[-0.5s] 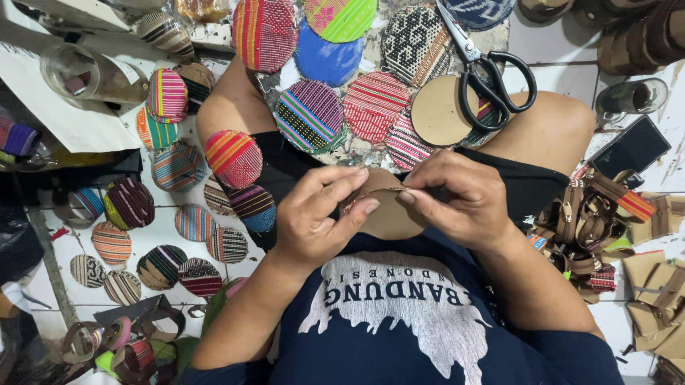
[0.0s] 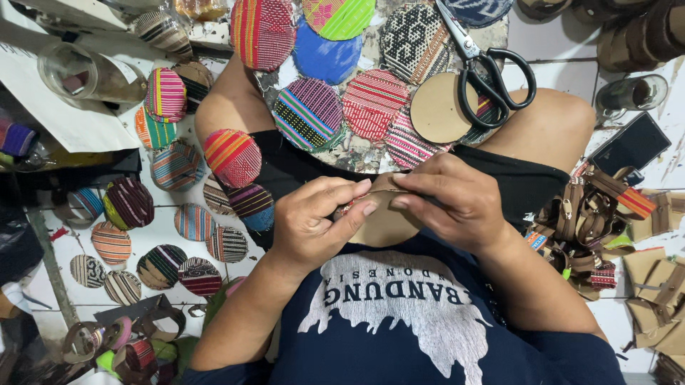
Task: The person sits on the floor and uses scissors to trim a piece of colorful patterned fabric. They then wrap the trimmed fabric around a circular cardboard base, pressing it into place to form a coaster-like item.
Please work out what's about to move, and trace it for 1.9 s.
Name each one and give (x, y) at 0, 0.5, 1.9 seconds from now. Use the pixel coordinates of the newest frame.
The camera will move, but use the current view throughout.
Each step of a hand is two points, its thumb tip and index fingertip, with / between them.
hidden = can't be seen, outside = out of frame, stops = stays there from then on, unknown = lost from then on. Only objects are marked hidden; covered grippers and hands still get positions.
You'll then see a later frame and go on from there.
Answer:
left hand: (370, 202)/(368, 186) (374, 207)/(373, 195) (396, 216)/(397, 199)
right hand: (398, 194)/(399, 183) (398, 199)/(396, 198) (404, 207)/(400, 202)

